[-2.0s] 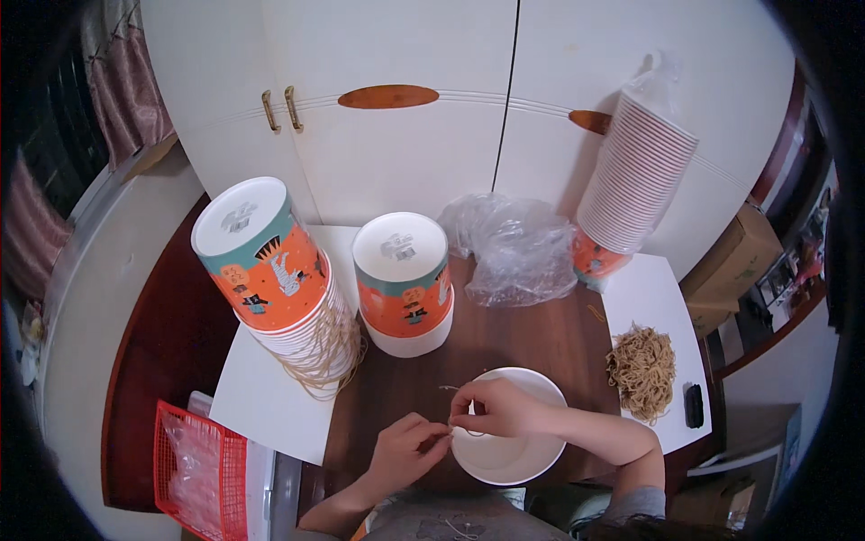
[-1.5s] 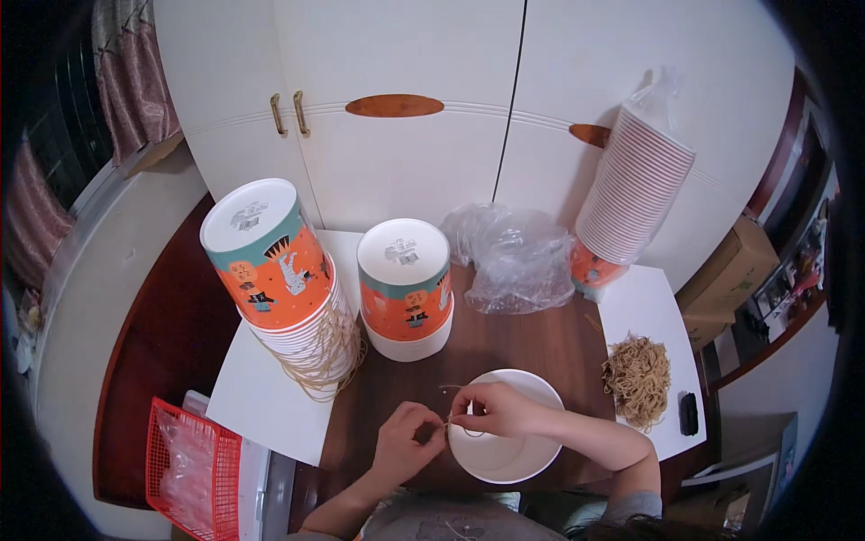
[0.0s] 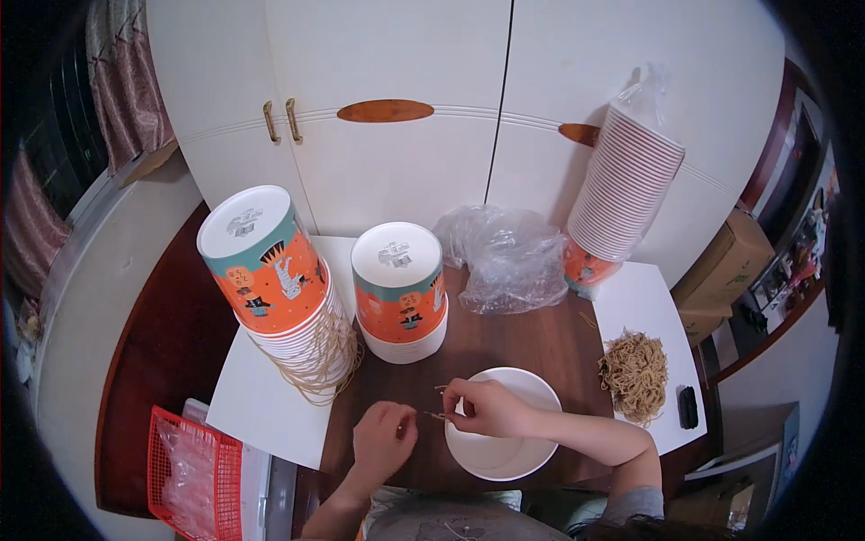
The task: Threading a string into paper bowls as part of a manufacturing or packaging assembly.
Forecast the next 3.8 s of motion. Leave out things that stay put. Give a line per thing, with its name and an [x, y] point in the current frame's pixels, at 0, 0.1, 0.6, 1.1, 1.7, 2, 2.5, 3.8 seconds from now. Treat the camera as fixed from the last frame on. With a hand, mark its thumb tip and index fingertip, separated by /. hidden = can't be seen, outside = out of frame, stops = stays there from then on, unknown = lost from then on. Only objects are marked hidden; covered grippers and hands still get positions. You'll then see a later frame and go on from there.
left hand: [415, 420]/[412, 409] [427, 428]/[425, 418] [433, 420]/[433, 413] [431, 415]/[428, 401] [432, 413]/[435, 404] [434, 413]/[436, 404] [440, 418]/[439, 408] [439, 426]/[443, 424]

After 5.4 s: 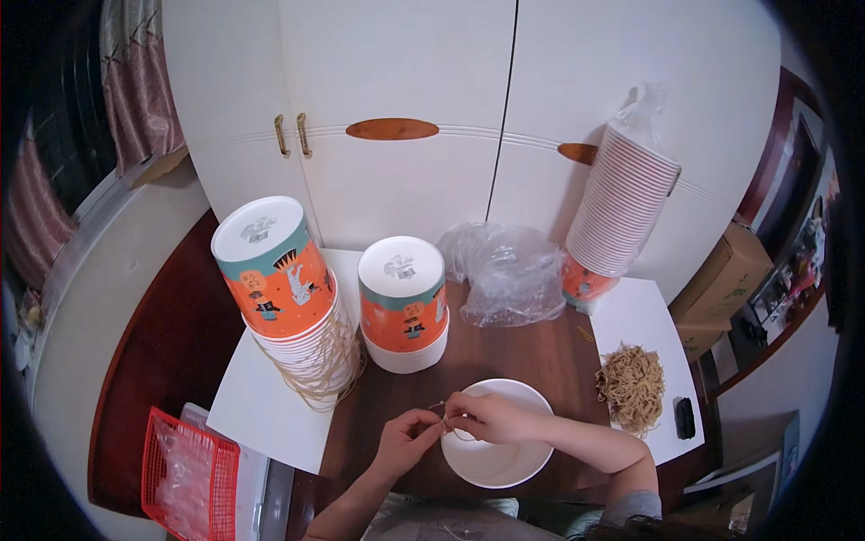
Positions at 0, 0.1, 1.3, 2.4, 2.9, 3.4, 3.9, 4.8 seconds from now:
orange and teal paper bowl: [497, 445] [497, 445] [495, 446] [490, 445] [490, 443] [496, 444] [489, 439] [556, 439]
tan twine string: [453, 430] [454, 431] [442, 424] [446, 423] [446, 422] [442, 424] [458, 413] [537, 400]
left hand: [442, 428]/[441, 425] [443, 427]/[441, 423] [436, 430]/[434, 424] [436, 425]/[437, 421] [438, 425]/[440, 420] [445, 435]/[441, 423] [437, 442]/[435, 434] [507, 488]/[506, 466]
right hand: [452, 423]/[454, 417] [451, 422]/[452, 418] [448, 424]/[450, 423] [452, 423]/[452, 420] [453, 422]/[453, 419] [451, 429]/[450, 425] [457, 402]/[460, 387] [478, 349]/[482, 341]

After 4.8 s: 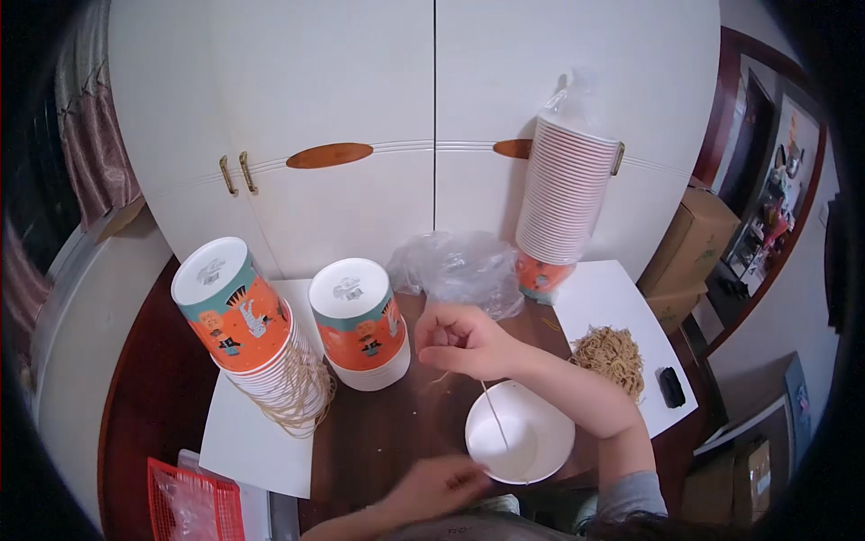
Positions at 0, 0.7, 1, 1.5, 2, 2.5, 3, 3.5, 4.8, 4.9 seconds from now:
orange and teal paper bowl: [519, 434] [526, 436] [526, 436] [526, 436] [519, 437] [490, 443] [482, 440] stops
tan twine string: [488, 399] [512, 410] [530, 409] [509, 421] [512, 428] [455, 429] [436, 432] stops
left hand: [487, 487]/[483, 466] [476, 400]/[482, 387] [475, 399]/[477, 394] [488, 421]/[492, 419] [498, 398]/[503, 374] [442, 452]/[433, 411] [441, 457]/[422, 415] [439, 456]/[423, 417] [379, 425]/[385, 422] [420, 430]/[425, 417]
right hand: [420, 358]/[423, 349] [483, 378]/[479, 373] [522, 384]/[523, 378] [500, 425]/[498, 401] [510, 416]/[510, 413] [464, 428]/[464, 423] [440, 431]/[440, 425] [436, 431]/[436, 427] [457, 426]/[448, 422] [454, 424]/[445, 427]

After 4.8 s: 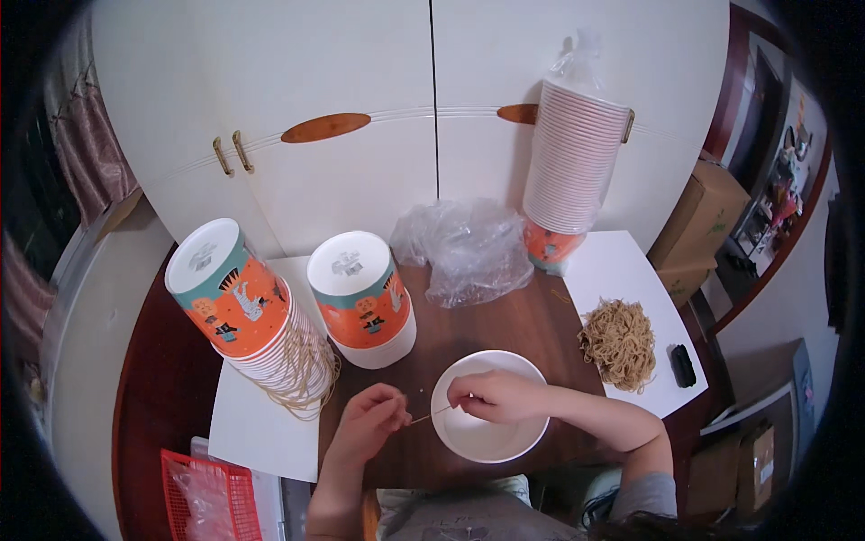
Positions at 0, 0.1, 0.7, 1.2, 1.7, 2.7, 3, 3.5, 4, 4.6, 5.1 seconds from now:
orange and teal paper bowl: [489, 422] [489, 422] [489, 422] [489, 422] [489, 422] [489, 422] [489, 422] [489, 422] [489, 422] [479, 439] [471, 440]
left hand: [384, 407]/[390, 404] [427, 411]/[432, 397] [437, 410]/[440, 404] [430, 414]/[427, 408] [425, 408]/[418, 399] [424, 410]/[428, 399] [426, 414]/[428, 401] [426, 412]/[418, 394] [421, 413]/[415, 398] [429, 415]/[423, 408] [423, 410]/[424, 404]
right hand: [465, 406]/[455, 402] [461, 405]/[452, 407] [457, 409]/[453, 401] [439, 435]/[440, 422] [440, 411]/[436, 394] [437, 411]/[441, 392] [438, 410]/[442, 390] [439, 414]/[436, 401] [435, 420]/[433, 410] [436, 410]/[436, 403] [437, 412]/[433, 406]

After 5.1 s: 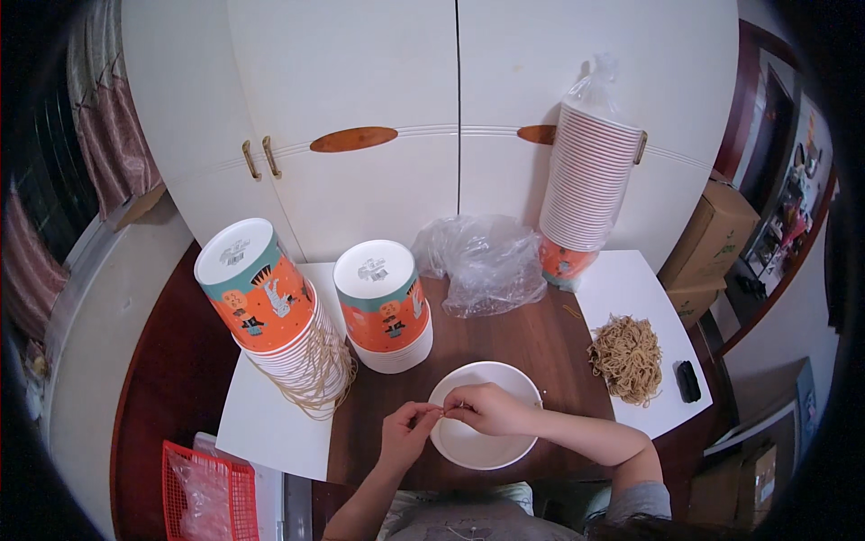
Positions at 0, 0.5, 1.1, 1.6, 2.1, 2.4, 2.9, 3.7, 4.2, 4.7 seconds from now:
orange and teal paper bowl: [487, 433] [486, 436] [485, 431] [484, 422] [493, 415] [436, 343] [232, 208] [258, 276] [252, 281] [252, 281]
tan twine string: [443, 411] [436, 417] [434, 413] [436, 398] [432, 410] [381, 447] [220, 327] hidden hidden hidden
left hand: [437, 412]/[437, 407] [424, 408]/[424, 409] [428, 417]/[426, 407] [425, 419]/[422, 411] [436, 400]/[428, 401] [370, 387]/[365, 384] [190, 257]/[187, 251] [223, 294]/[213, 262] [378, 322]/[371, 291] [363, 302]/[364, 298]
right hand: [450, 415]/[447, 409] [450, 419]/[446, 413] [448, 412]/[443, 406] [444, 385]/[443, 374] [431, 424]/[422, 412] [422, 496]/[391, 489] [261, 374]/[257, 362] [342, 477]/[316, 467] unknown

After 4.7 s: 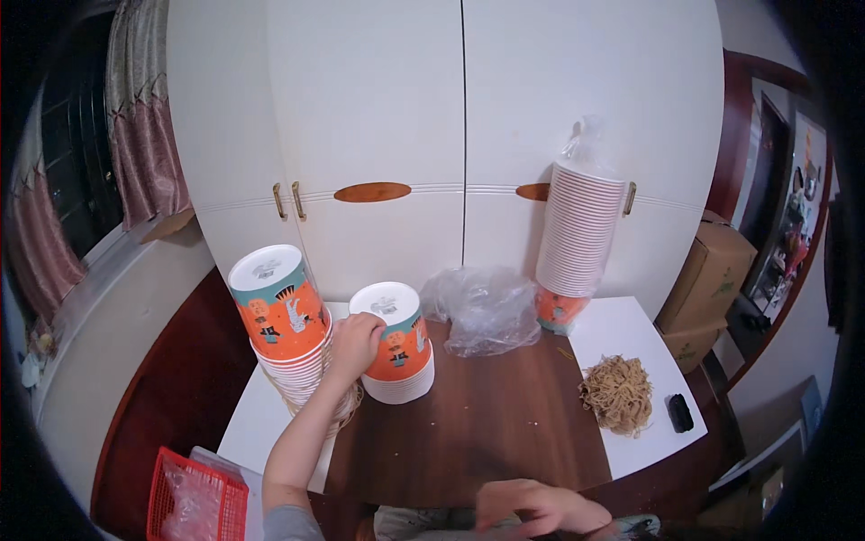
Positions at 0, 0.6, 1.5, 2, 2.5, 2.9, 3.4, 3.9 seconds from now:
orange and teal paper bowl: [392, 331] [376, 288] [391, 453] [409, 454] [428, 424] [461, 397] [473, 410] [463, 400]
left hand: [380, 330]/[381, 327] [341, 307]/[342, 300] [325, 452]/[329, 449] [338, 455]/[343, 451] [358, 445]/[366, 444] [402, 437]/[415, 438] [420, 487]/[433, 480] [391, 478]/[392, 464]
right hand: [523, 539]/[494, 530] [441, 532]/[426, 513] [447, 509]/[434, 494] [448, 516]/[434, 503] [454, 533]/[432, 525] [518, 473]/[514, 448] [596, 404]/[596, 397] [602, 393]/[606, 390]

